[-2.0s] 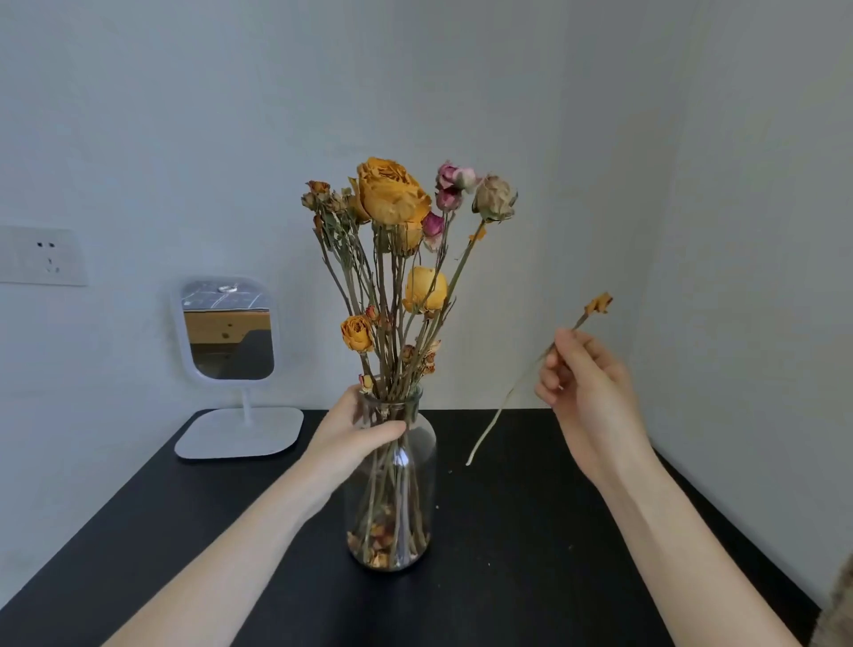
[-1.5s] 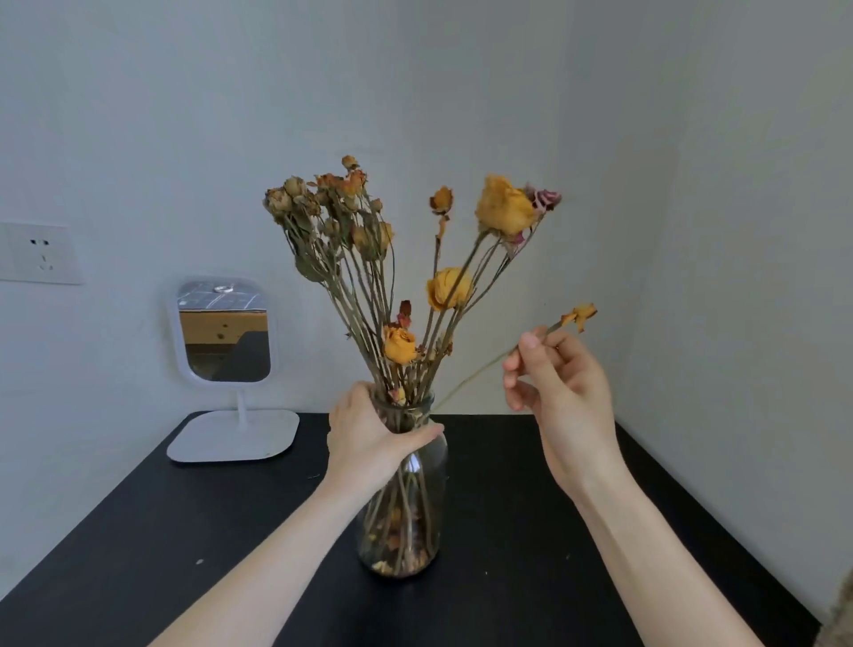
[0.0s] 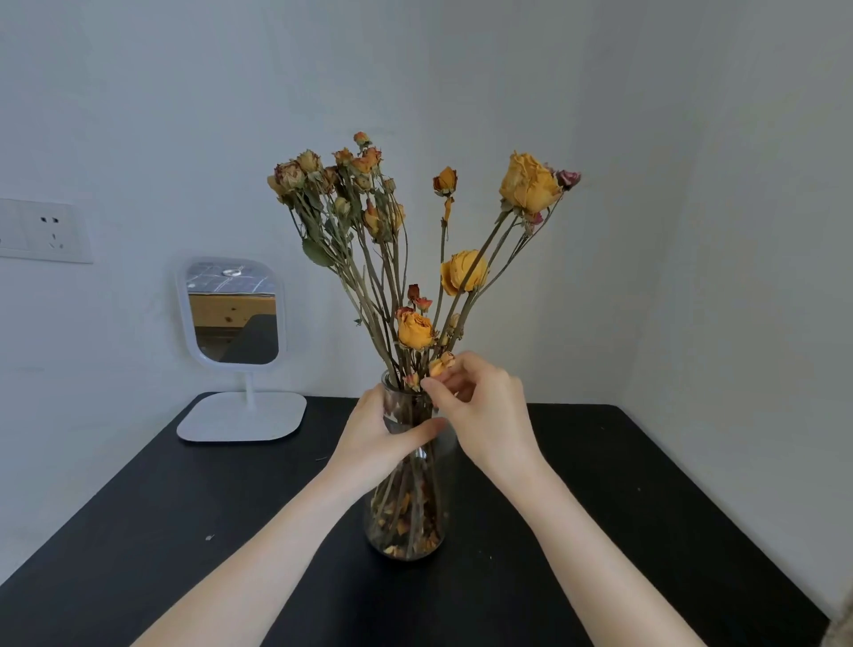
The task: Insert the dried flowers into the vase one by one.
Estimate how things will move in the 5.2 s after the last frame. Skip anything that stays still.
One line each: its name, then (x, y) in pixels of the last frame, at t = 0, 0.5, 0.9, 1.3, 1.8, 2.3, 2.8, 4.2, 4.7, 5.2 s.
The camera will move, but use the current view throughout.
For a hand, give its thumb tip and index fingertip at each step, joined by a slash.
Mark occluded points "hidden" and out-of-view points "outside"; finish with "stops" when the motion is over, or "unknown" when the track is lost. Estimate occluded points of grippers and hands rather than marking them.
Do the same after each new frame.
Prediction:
left hand: (449, 418)/(428, 383) (448, 417)/(423, 384) (450, 418)/(424, 384) (420, 468)/(382, 407) (411, 367)/(411, 364) (409, 373)/(415, 359) (427, 411)/(404, 366) (432, 466)/(392, 368) (395, 481)/(369, 374) (414, 415)/(388, 354)
right hand: (422, 373)/(432, 375) (416, 377)/(420, 378) (425, 385)/(431, 374) (422, 415)/(438, 379) (424, 364)/(415, 356) (422, 369)/(406, 359) (442, 374)/(418, 362) (399, 413)/(411, 361) (365, 414)/(423, 359) (429, 364)/(439, 362)

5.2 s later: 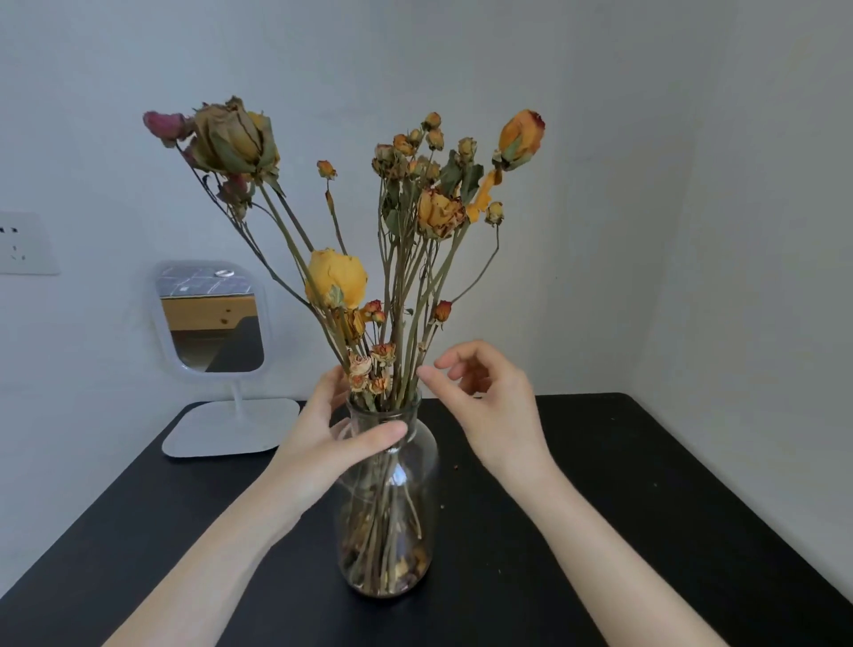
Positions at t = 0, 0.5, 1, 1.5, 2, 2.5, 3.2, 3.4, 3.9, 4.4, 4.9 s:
left hand: (404, 430)/(375, 360) (415, 392)/(387, 350) (383, 409)/(327, 385) (429, 397)/(414, 380) (407, 374)/(400, 360) (405, 384)/(399, 384) (387, 391)/(389, 381) (387, 393)/(388, 381) (387, 361)/(390, 350) (412, 406)/(410, 389) (374, 437)/(343, 409)
right hand: (420, 370)/(431, 366) (397, 348)/(399, 354) (422, 346)/(431, 346) (409, 371)/(395, 379) (414, 359)/(409, 365) (415, 367)/(415, 376) (390, 372)/(407, 379) (384, 367)/(385, 374) (400, 323)/(391, 317) (412, 352)/(406, 340) (421, 351)/(409, 341)

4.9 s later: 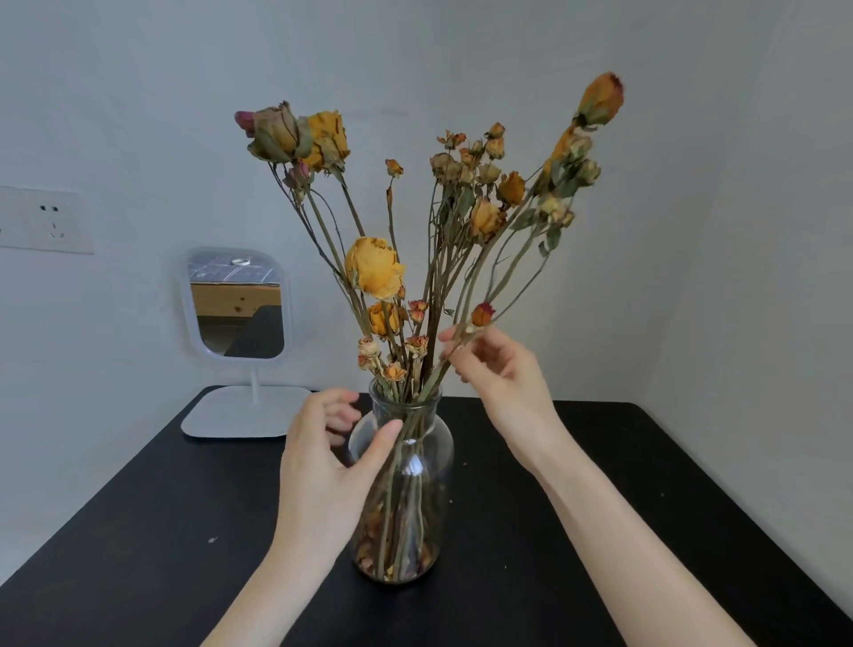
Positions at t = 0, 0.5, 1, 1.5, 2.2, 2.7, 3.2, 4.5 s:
clear glass vase: (403, 491) (400, 491) (406, 494) (406, 494) (405, 492) (417, 432) (429, 369) (424, 381)
bouquet of dried roses: (416, 251) (412, 252) (414, 251) (415, 250) (417, 250) (431, 204) (448, 200) (438, 230)
left hand: (398, 427)/(368, 399) (422, 448)/(408, 381) (428, 395)/(408, 356) (414, 373)/(407, 340) (430, 540)/(401, 423) (431, 479)/(414, 402) (435, 401)/(428, 348) (416, 416)/(392, 379)
right hand: (445, 347)/(435, 337) (418, 406)/(427, 369) (430, 378)/(428, 367) (415, 383)/(416, 344) (398, 441)/(401, 391) (406, 383)/(416, 341) (415, 328)/(432, 301) (416, 342)/(434, 321)

